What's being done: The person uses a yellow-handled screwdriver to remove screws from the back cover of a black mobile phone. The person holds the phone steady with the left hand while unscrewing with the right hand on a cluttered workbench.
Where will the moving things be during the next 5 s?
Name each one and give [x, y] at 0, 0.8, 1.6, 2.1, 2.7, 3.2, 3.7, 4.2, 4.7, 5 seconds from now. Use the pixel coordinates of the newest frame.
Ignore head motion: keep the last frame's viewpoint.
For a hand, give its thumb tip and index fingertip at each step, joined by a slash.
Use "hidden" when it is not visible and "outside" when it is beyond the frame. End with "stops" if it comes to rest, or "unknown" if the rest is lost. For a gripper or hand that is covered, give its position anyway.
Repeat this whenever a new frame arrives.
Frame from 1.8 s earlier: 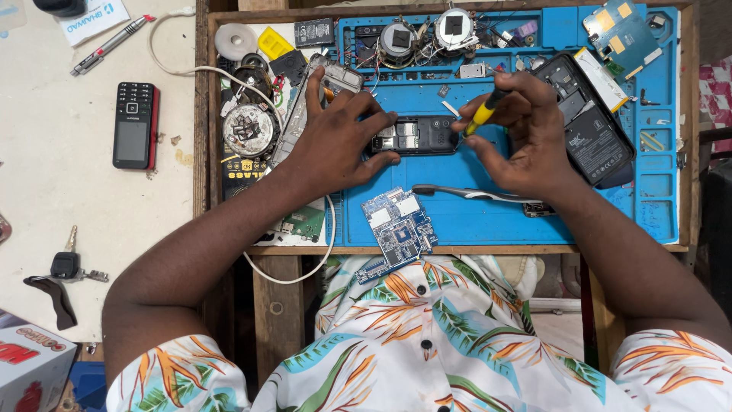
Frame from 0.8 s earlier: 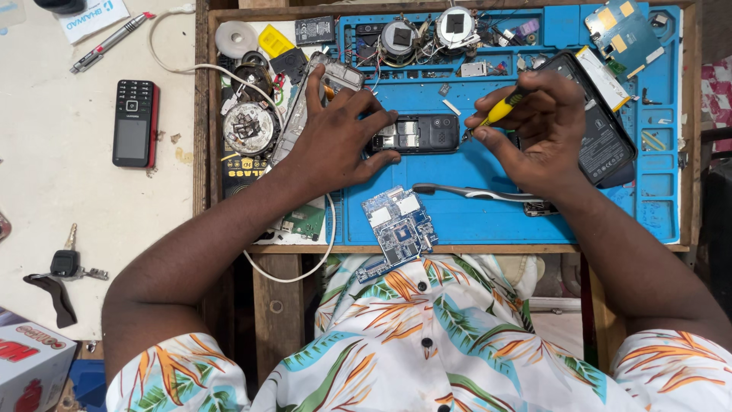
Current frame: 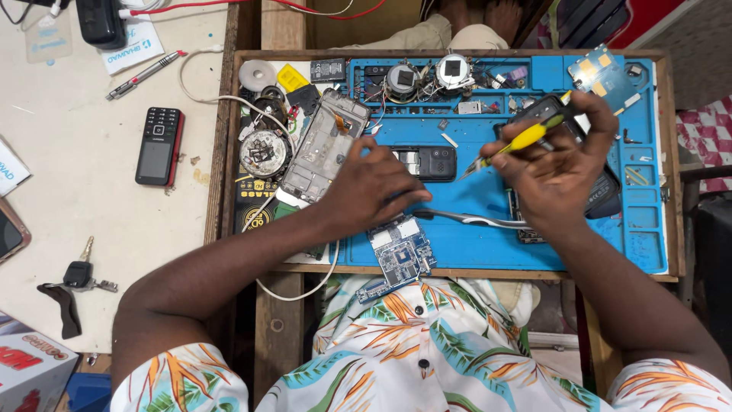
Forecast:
yellow and black screwdriver: [527, 137] [491, 145] [502, 142] [467, 166] [444, 177] [438, 181] [444, 172] stops
left hand: [424, 202]/[420, 194] [400, 147]/[394, 146] [403, 212]/[409, 157] [410, 208]/[412, 162] [409, 215]/[410, 167] [410, 214]/[409, 166] [409, 213]/[408, 168] [409, 209]/[407, 166] stops
right hand: [499, 159]/[565, 105] [472, 164]/[508, 116] [481, 156]/[526, 114] [451, 183]/[481, 143] [431, 189]/[447, 159] [431, 194]/[438, 175] [439, 184]/[462, 158] [446, 181]/[458, 159] [448, 188]/[471, 156] [452, 183]/[467, 159]

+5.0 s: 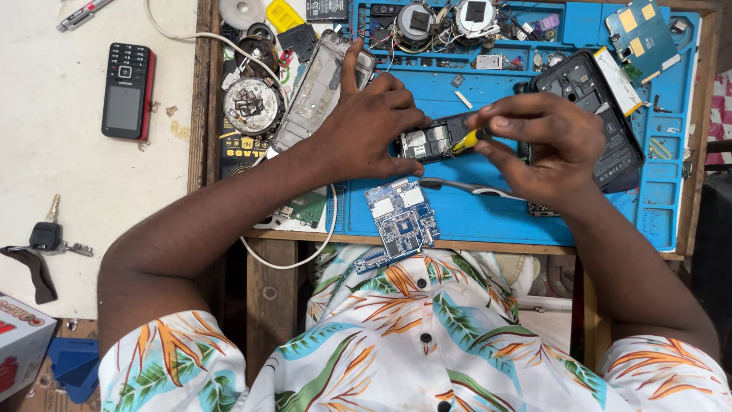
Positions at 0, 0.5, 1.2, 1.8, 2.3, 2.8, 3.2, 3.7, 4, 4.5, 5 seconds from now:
right hand: [476, 151]/[500, 125] [473, 162]/[493, 140] [459, 159]/[482, 125] [458, 152]/[490, 116] [477, 149]/[503, 112] [471, 150]/[495, 118] [457, 163]/[486, 127] [460, 151]/[490, 116] [467, 154]/[493, 119] [461, 157]/[493, 117] [469, 149]/[497, 114]

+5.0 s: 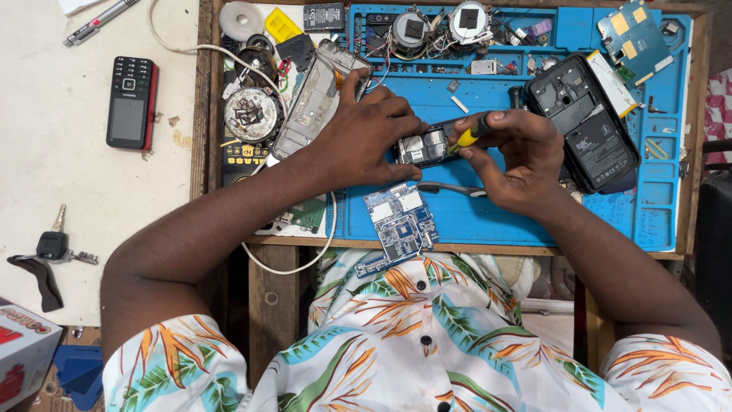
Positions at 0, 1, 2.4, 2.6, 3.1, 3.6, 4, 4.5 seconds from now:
yellow and black screwdriver: [469, 136] [526, 102] [550, 92] [536, 104] [506, 120] [501, 124] [504, 122] [489, 131]
small black phone with open back: [438, 143] [438, 155] [431, 159] [417, 161] stops
left hand: [415, 180]/[419, 133] [424, 142]/[412, 134] [413, 185]/[422, 139] [389, 184]/[408, 142] [383, 183]/[403, 144] stops
right hand: [466, 153]/[492, 119] [511, 118]/[582, 80] [537, 105]/[606, 68] [526, 117]/[588, 79] [497, 136]/[544, 99] [493, 139]/[537, 96] [493, 138]/[539, 99] [483, 146]/[512, 110]

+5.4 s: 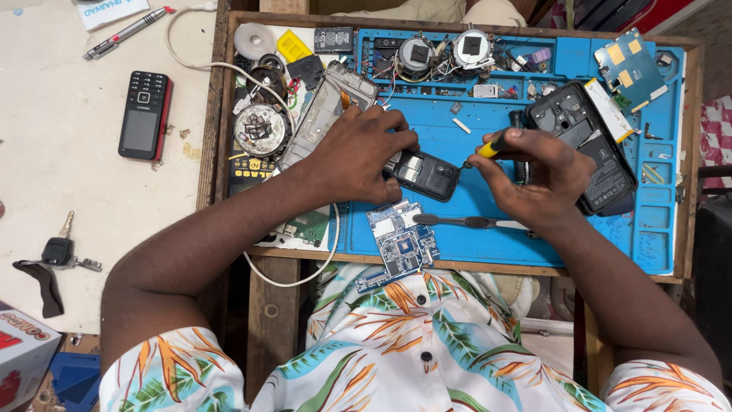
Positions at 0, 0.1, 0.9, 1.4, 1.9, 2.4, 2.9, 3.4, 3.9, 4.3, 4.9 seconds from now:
right hand: [473, 163]/[509, 135] [469, 166]/[505, 144] [473, 166]/[489, 135] [478, 163]/[493, 140] [487, 156]/[510, 132] [492, 153]/[513, 133] [484, 165]/[503, 136] [489, 168]/[505, 134] [488, 160]/[504, 128] [488, 155]/[498, 130] [481, 157]/[501, 125]

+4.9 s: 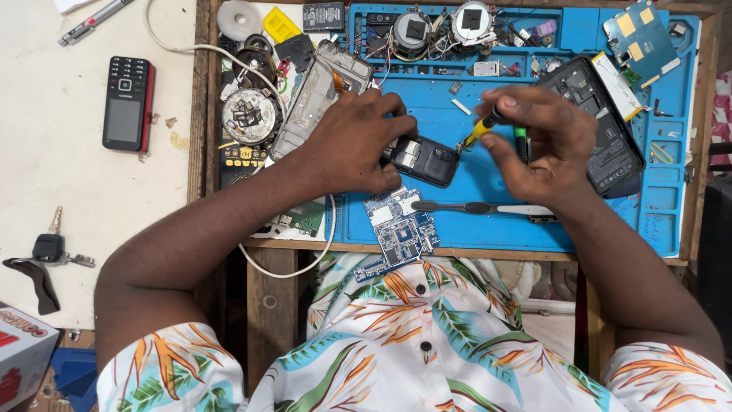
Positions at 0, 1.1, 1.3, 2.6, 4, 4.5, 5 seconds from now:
yellow and black screwdriver: [482, 127] [480, 130] [475, 129] [483, 123] [458, 159] stops
small black phone with open back: [420, 158] [419, 156] [419, 157] [421, 154] [410, 144] stops
left hand: [389, 175]/[404, 133] [390, 175]/[407, 132] [390, 175]/[406, 132] [435, 188]/[435, 136] [414, 194]/[438, 157] stops
right hand: [482, 138]/[505, 103] [485, 140]/[500, 112] [483, 131]/[494, 106] [465, 134]/[491, 102] [454, 170]/[467, 140] [459, 170]/[487, 138] [458, 170]/[485, 141]

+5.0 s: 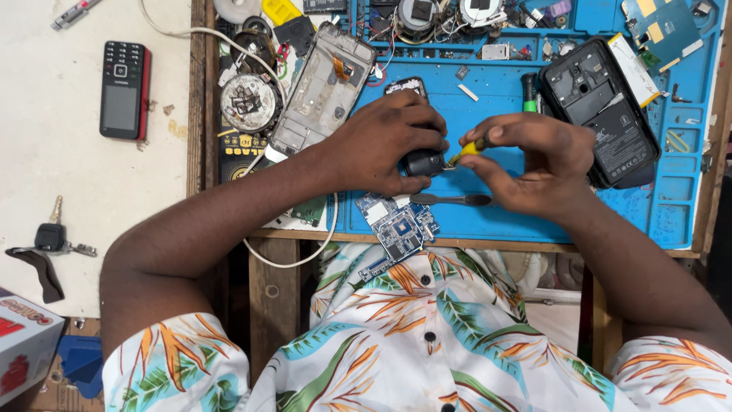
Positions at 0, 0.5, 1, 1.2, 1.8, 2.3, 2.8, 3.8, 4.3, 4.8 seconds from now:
yellow and black screwdriver: [472, 148] [472, 145] [468, 149] [467, 153] [471, 146] [461, 154] [473, 148] [466, 160] [465, 167] [465, 157]
right hand: [467, 163]/[497, 133] [468, 159]/[496, 121] [463, 169]/[494, 133] [453, 168]/[485, 141] [467, 172]/[496, 130] [461, 175]/[477, 143] [467, 176]/[495, 130] [457, 178]/[480, 143] [455, 175]/[476, 151] [460, 170]/[474, 143]

